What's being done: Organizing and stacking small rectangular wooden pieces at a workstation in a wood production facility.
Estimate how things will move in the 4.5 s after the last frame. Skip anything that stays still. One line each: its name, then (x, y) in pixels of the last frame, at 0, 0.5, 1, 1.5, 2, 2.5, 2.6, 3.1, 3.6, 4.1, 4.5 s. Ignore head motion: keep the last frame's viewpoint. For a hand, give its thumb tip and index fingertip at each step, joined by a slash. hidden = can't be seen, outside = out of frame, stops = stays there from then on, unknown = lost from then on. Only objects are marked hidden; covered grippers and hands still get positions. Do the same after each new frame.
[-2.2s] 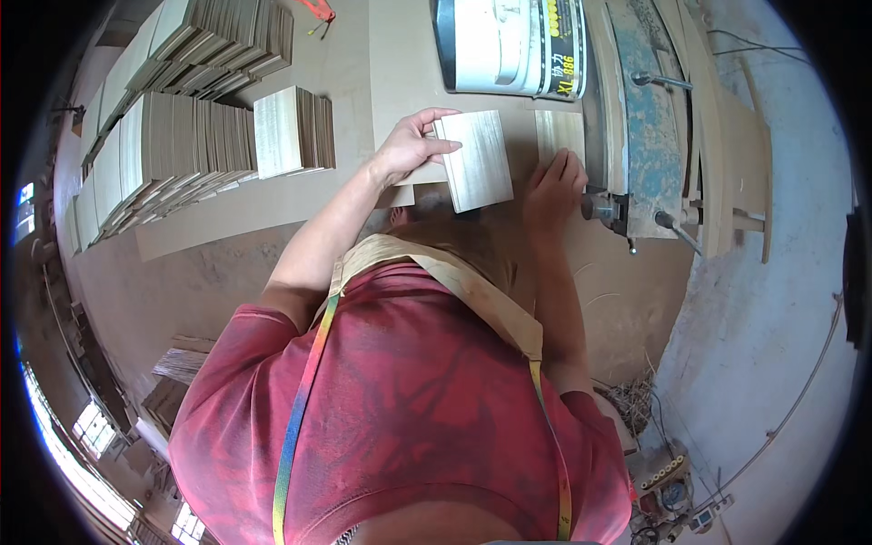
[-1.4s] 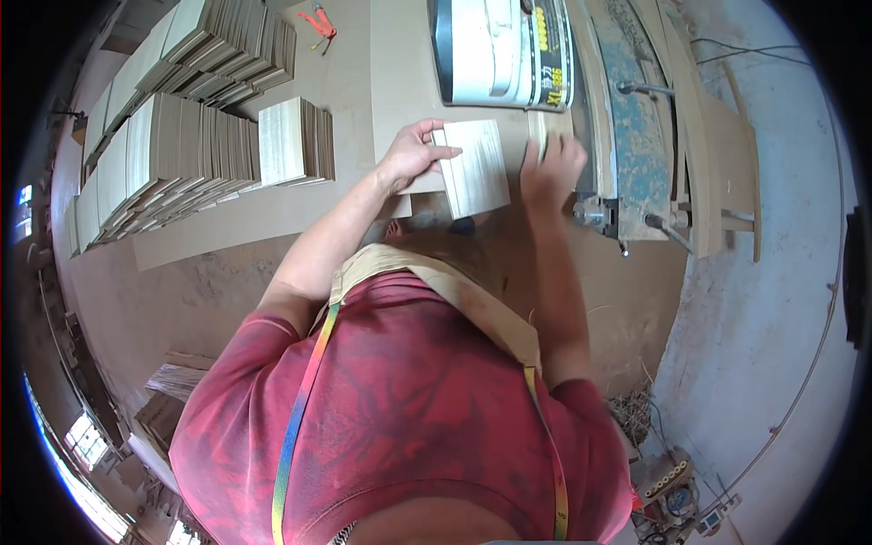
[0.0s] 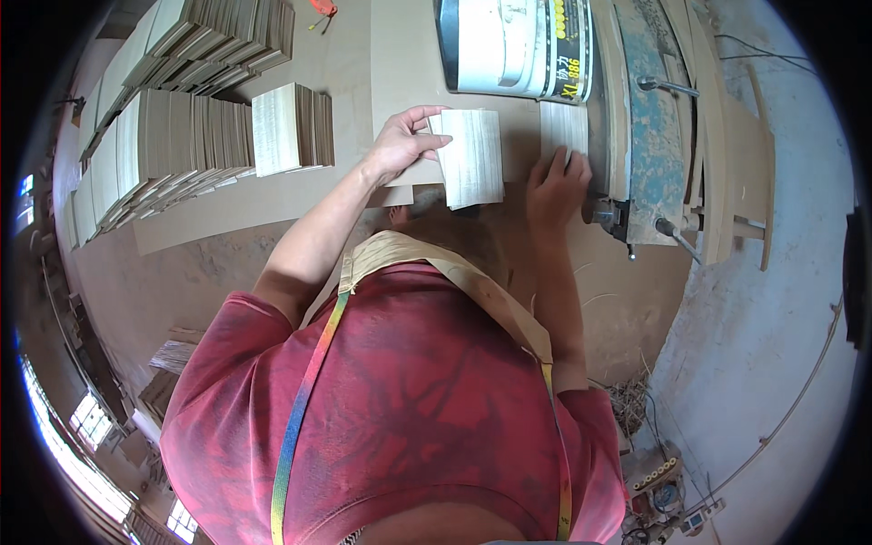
small stack of thin wooden pieces: (469, 158) (466, 160) (469, 163) (468, 158) (471, 164) (470, 163) (467, 158) (472, 156) (484, 185) (448, 149) (445, 165)
thin wooden piece: (564, 132) (562, 106) hidden hidden hidden hidden hidden hidden hidden hidden hidden
thin wooden piece: hidden (526, 158) (564, 122) hidden hidden hidden hidden hidden hidden hidden hidden
thin wooden piece: hidden hidden (499, 136) (562, 130) hidden hidden hidden hidden hidden hidden hidden
thin wooden piece: hidden hidden hidden hidden (541, 160) (561, 113) (561, 113) hidden hidden hidden hidden
thin wooden piece: hidden hidden hidden hidden hidden (502, 145) (496, 154) (511, 151) (544, 156) (564, 124) hidden
left hand: (449, 139)/(452, 113) (460, 137)/(454, 115) (464, 133)/(461, 113) (450, 134)/(449, 120) (457, 142)/(456, 122) (465, 141)/(462, 130) (464, 140)/(462, 130) (451, 171)/(448, 170) (469, 196)/(468, 199) (436, 166)/(453, 147) (440, 161)/(457, 154)
right hand: (543, 163)/(561, 146) (496, 184)/(526, 165) (508, 138)/(536, 116) (543, 153)/(561, 138) (519, 190)/(546, 171) (472, 179)/(501, 151) (476, 194)/(505, 166) (495, 181)/(520, 156) (520, 195)/(540, 170) (506, 138)/(528, 119) (430, 203)/(456, 167)

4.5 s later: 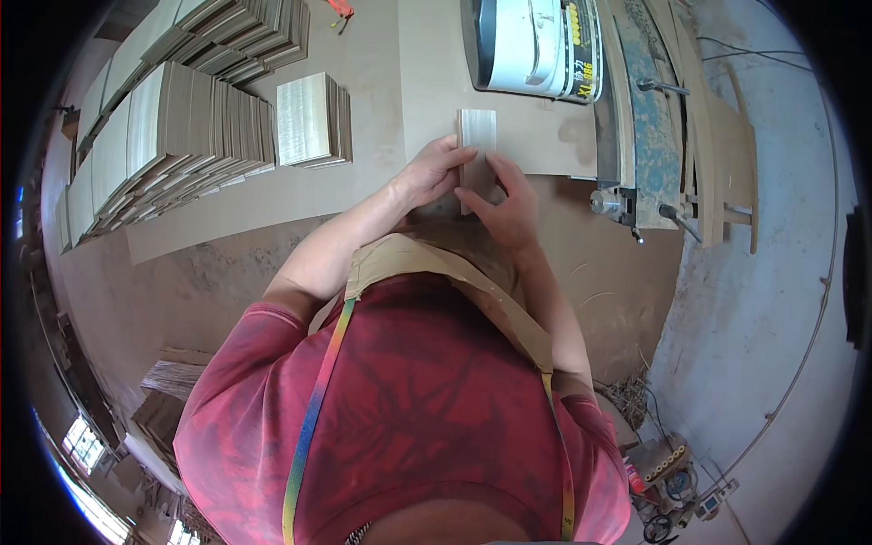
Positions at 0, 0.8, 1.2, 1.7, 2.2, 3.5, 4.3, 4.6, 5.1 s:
small stack of thin wooden pieces: (476, 157) (485, 152) (540, 152) (573, 115) hidden hidden hidden hidden hidden
tall stack of thin wooden pieces: (311, 120) (311, 120) (311, 120) (311, 120) (311, 120) (433, 134) (466, 121) (461, 123) (460, 128)
left hand: (472, 152)/(485, 147) (479, 124)/(492, 131) (535, 152)/(537, 159) (400, 173)/(413, 180) (260, 143)/(295, 142) (386, 111)/(403, 117) (390, 101)/(435, 119) (401, 107)/(430, 122) (534, 203)/(554, 164)
right hand: (463, 192)/(485, 158) (537, 121)/(560, 103) (527, 182)/(554, 157) (555, 126)/(571, 112) (366, 109)/(355, 124) (443, 132)/(433, 139) (488, 139)/(513, 116) (453, 158)/(500, 105) (519, 238)/(561, 164)

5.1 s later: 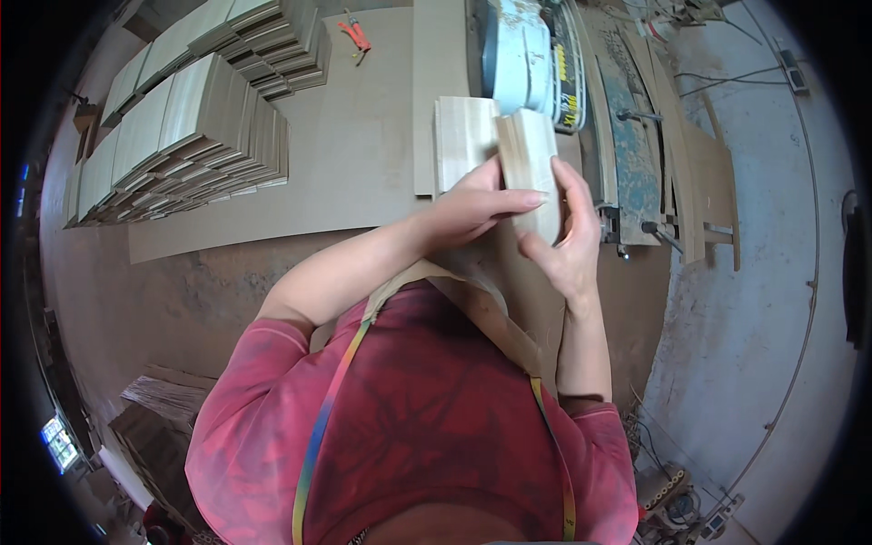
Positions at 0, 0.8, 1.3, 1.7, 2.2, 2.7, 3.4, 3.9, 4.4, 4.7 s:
handful of thin wooden pieces: (530, 177) (523, 211) (503, 233) (502, 234) (520, 217) (521, 216) (503, 239) (516, 217) (506, 229) (505, 233)
thin wooden piece: hidden (570, 203) (559, 164) (559, 151) hidden hidden hidden hidden hidden hidden
thin wooden piece: hidden hidden hidden hidden (547, 205) (562, 180) (564, 165) (565, 142) hidden hidden
left hand: (531, 196)/(546, 169) (528, 200)/(538, 204) (499, 236)/(512, 231) (502, 238)/(511, 234) (534, 216)/(542, 213) (526, 218)/(530, 215) (499, 242)/(511, 236) (522, 220)/(527, 214) (514, 226)/(523, 225) (504, 238)/(516, 232)
right hand: (518, 233)/(551, 170) (558, 233)/(576, 211) (544, 185)/(559, 176) (543, 168)/(556, 165) (528, 239)/(540, 221) (545, 207)/(562, 187) (546, 185)/(561, 171) (531, 216)/(545, 198) (540, 192)/(564, 176) (542, 187)/(562, 173)

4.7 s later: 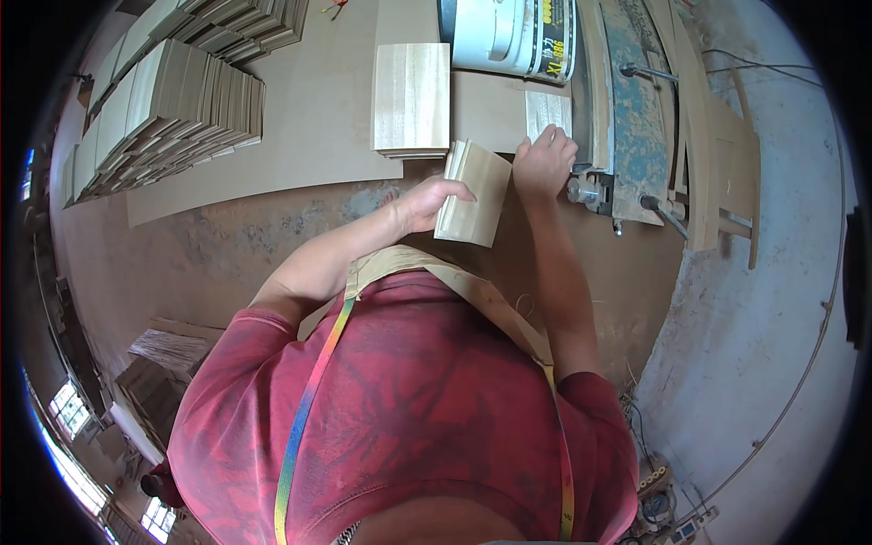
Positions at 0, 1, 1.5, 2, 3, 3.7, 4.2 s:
handful of thin wooden pieces: (473, 193) (486, 174) (474, 190) (474, 191) (478, 195) (487, 195) (497, 180)
thin wooden piece: hidden (533, 167) (546, 125) (546, 121) (548, 114) (548, 112) (546, 103)
left hand: (468, 199)/(488, 193) (499, 174)/(503, 173) (475, 181)/(489, 186) (473, 183)/(491, 186) (476, 186)/(499, 195) (486, 189)/(507, 195) (487, 179)/(499, 178)
right hand: (528, 144)/(551, 130) (543, 177)/(557, 161) (524, 163)/(531, 131) (531, 163)/(534, 131) (527, 166)/(523, 122) (539, 153)/(535, 108) (547, 122)/(548, 105)

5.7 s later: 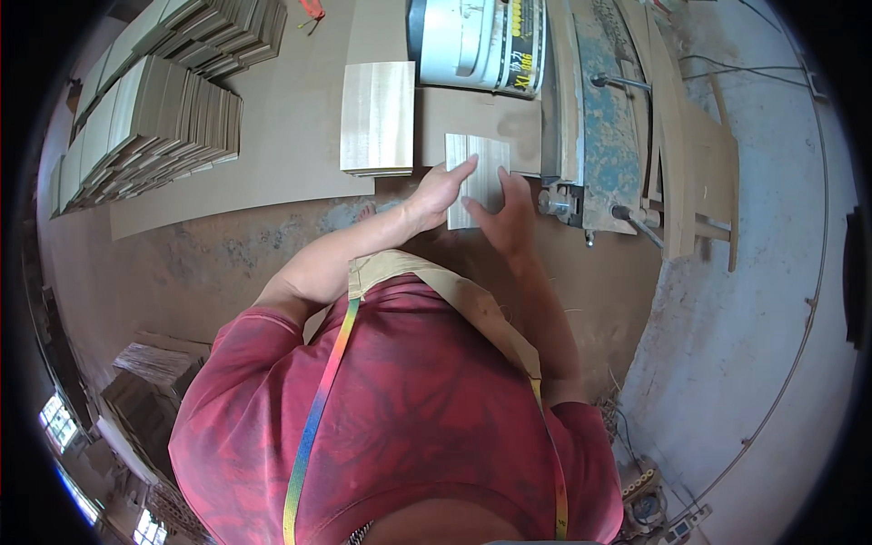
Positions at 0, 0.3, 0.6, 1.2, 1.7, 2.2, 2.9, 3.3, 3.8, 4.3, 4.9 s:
tall stack of thin wooden pieces: (377, 117) (377, 117) (377, 117) (377, 117) (377, 117) (377, 117) (382, 110) (374, 110) (367, 79) stops
handful of thin wooden pieces: (467, 180) (450, 206) (440, 215) (458, 203) (517, 138) (516, 113) hidden hidden hidden hidden hidden
thin wooden piece: (489, 174) (511, 134) (516, 135) (517, 106) hidden hidden hidden hidden hidden hidden hidden
left hand: (471, 164)/(481, 175) (457, 177)/(470, 195) (448, 190)/(457, 209) (458, 176)/(483, 191) (446, 231)/(452, 235) (298, 148)/(317, 152) (377, 87)/(394, 108) (366, 90)/(383, 107) (353, 64)/(367, 81) (353, 70)/(366, 89) (352, 62)/(368, 80)
right hand: (471, 206)/(501, 177) (489, 161)/(518, 140) (498, 169)/(520, 148) (485, 180)/(505, 152) (494, 161)/(526, 142) (502, 121)/(524, 112) (404, 109)/(396, 119) (402, 98)/(393, 104) (385, 73)/(377, 83) (379, 91)/(395, 96) (388, 81)/(386, 92)

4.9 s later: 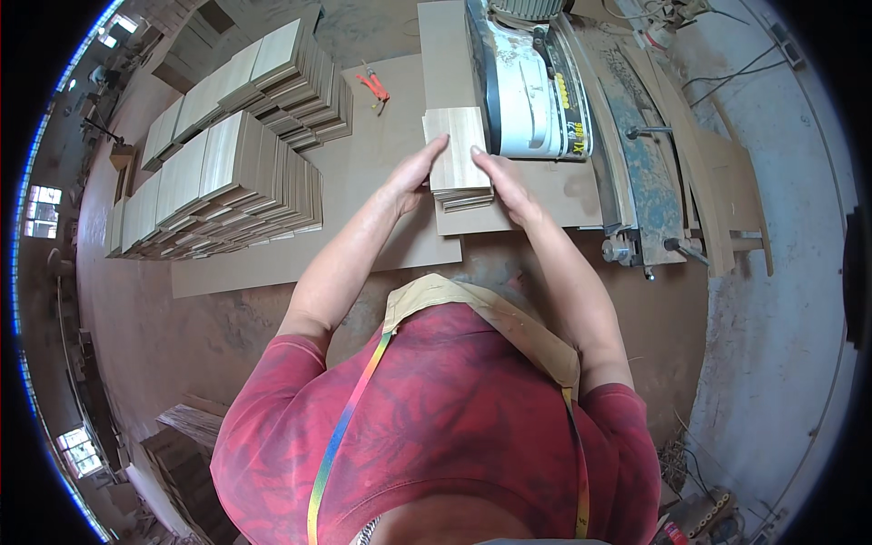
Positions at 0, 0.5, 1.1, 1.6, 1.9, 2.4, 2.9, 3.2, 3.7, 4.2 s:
tall stack of thin wooden pieces: (458, 155) (455, 174) (523, 185) (528, 179) (529, 181) (529, 186) (520, 188) (519, 184) (531, 185) (528, 187)
thin wooden piece: hidden hidden hidden hidden hidden hidden (540, 182) (541, 181) (572, 207) (570, 190)
left hand: (443, 139)/(452, 156) (445, 160)/(457, 171) (520, 183)/(515, 196) (506, 160)/(505, 139) (508, 166)/(510, 143) (507, 168)/(511, 144) (517, 164)/(512, 145) (519, 163)/(512, 147) (509, 170)/(516, 147) (505, 171)/(510, 147)
right hand: (477, 156)/(470, 167) (473, 184)/(465, 186) (541, 198)/(530, 190) (518, 208)/(543, 187) (529, 216)/(549, 196) (564, 223)/(578, 211) (540, 201)/(565, 179) (518, 208)/(556, 177) (557, 236)/(580, 212) (564, 218)/(578, 202)

